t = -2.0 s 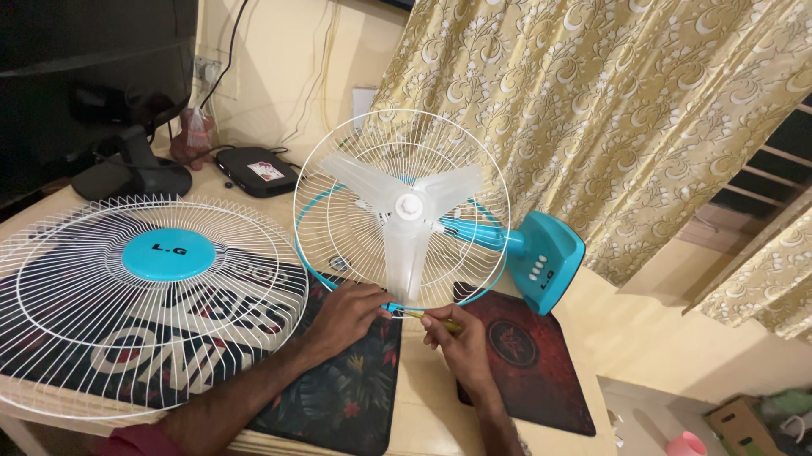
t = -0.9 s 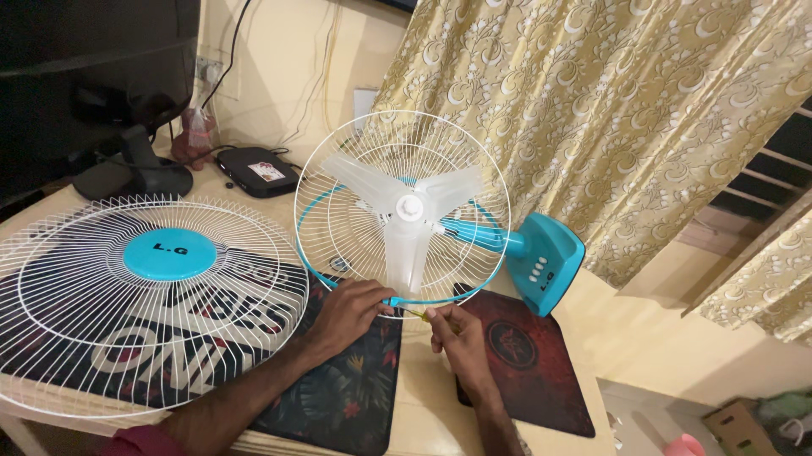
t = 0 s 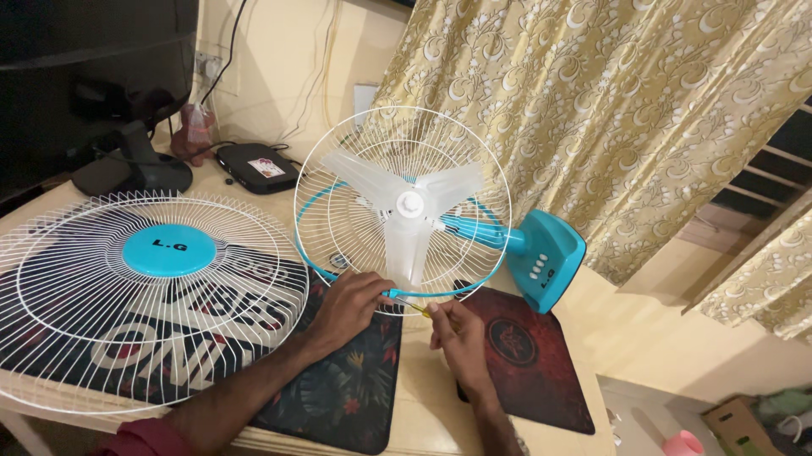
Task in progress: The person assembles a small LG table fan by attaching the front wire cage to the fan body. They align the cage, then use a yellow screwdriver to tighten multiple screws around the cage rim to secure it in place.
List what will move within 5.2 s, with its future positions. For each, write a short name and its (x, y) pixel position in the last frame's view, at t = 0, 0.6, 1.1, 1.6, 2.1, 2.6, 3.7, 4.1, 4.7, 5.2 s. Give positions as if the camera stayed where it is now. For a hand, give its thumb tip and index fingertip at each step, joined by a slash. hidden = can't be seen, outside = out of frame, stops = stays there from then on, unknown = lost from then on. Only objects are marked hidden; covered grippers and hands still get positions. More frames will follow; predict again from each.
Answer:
right hand: (432, 308)/(428, 318) (433, 307)/(430, 324) (424, 317)/(430, 315) (422, 320)/(432, 317) (417, 321)/(428, 316) (426, 320)/(432, 311) stops

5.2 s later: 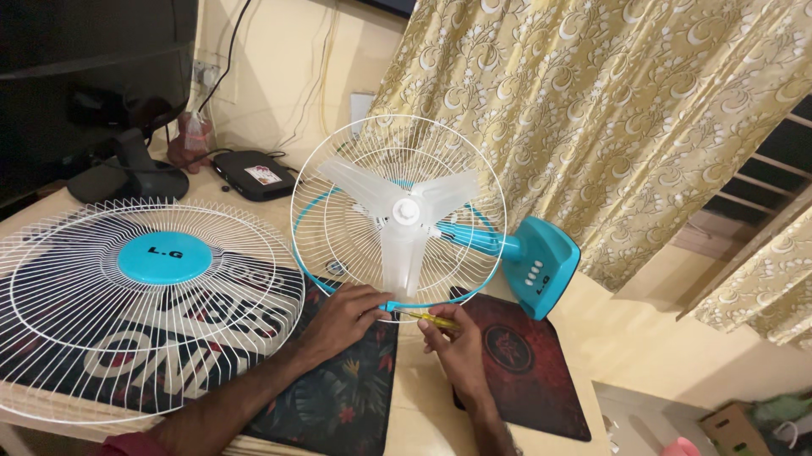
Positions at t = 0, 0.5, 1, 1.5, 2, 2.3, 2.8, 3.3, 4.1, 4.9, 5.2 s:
yellow screwdriver: (430, 319) (425, 326) (432, 325) (443, 306) (449, 320) (424, 313) (439, 327) stops
right hand: (422, 324)/(428, 316) (426, 316)/(428, 342) (422, 330)/(432, 322) (429, 310)/(425, 308) (427, 312)/(431, 313) (430, 322)/(420, 318) (431, 327)/(432, 322) stops

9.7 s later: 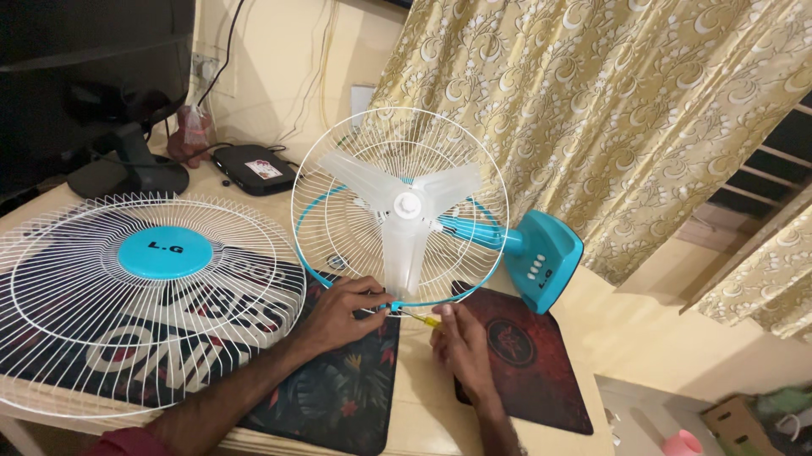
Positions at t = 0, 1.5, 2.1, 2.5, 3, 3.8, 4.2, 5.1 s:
yellow screwdriver: (431, 322) (436, 323) (436, 323) (445, 327) (509, 345) stops
turquoise fan rim ring: (400, 242) (399, 240) (400, 240) (401, 242) (401, 242) (407, 230) (414, 223) (399, 216)
left hand: (383, 315)/(394, 299) (383, 315)/(393, 297) (384, 315)/(394, 298) (386, 315)/(393, 299) (384, 312)/(391, 298) (386, 328)/(398, 314) (314, 232)/(307, 215) (293, 200)/(293, 199)
right hand: (437, 316)/(435, 311) (427, 323)/(433, 311) (426, 326)/(432, 319) (437, 330)/(441, 317) (506, 346)/(508, 329) (472, 295)/(474, 284) (484, 283)/(482, 268) (487, 266)/(487, 260)

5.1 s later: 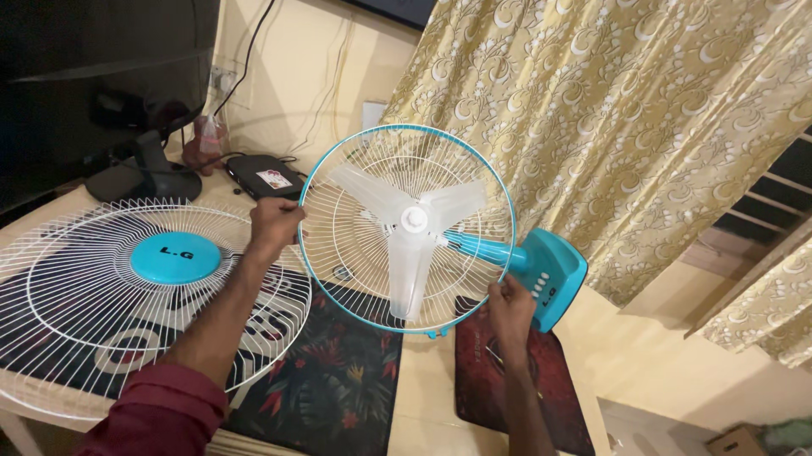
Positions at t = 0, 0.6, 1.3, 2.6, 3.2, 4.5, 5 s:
left hand: (303, 210)/(304, 209) (307, 210)/(299, 206) (306, 215)/(298, 211) (309, 215)/(298, 215) (312, 218)/(301, 219) (305, 231)/(289, 220) (317, 256)/(295, 231)
right hand: (493, 281)/(493, 275) (501, 270)/(507, 263) (502, 270)/(511, 265) (501, 263)/(512, 257) (501, 261)/(513, 252) (451, 318)/(477, 304) (455, 315)/(470, 305)

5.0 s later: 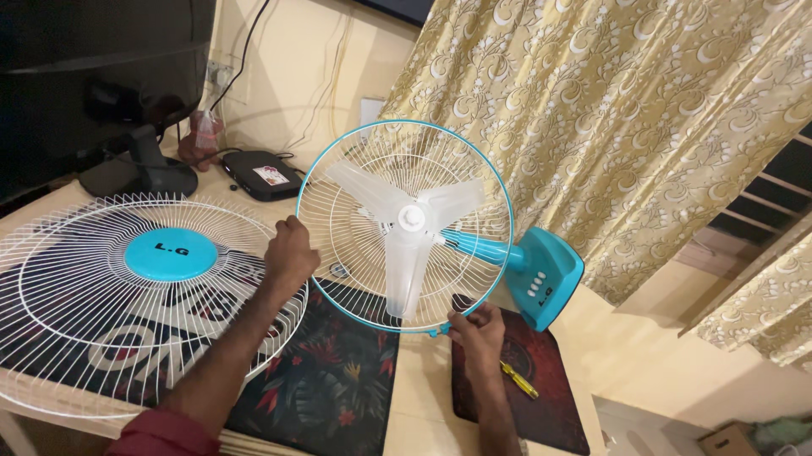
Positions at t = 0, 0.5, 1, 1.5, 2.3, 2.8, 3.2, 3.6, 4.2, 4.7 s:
turquoise fan rim ring: (406, 227) (406, 226) (410, 228) (412, 223) (410, 260) (416, 231) (408, 230) stops
left hand: (317, 251)/(295, 226) (409, 340)/(411, 333) (397, 338)/(396, 334) (385, 339)/(389, 330) (352, 240)/(335, 214) (300, 187)/(315, 209) (313, 193)/(315, 201) (308, 190)/(310, 195) (313, 198)/(303, 202) (315, 200)/(303, 207)
right hand: (454, 313)/(469, 302) (456, 313)/(471, 303) (442, 322)/(460, 315) (433, 321)/(455, 315) (504, 254)/(510, 261) (517, 244)/(525, 239) (515, 235)/(518, 231) (512, 231)/(518, 229) stops

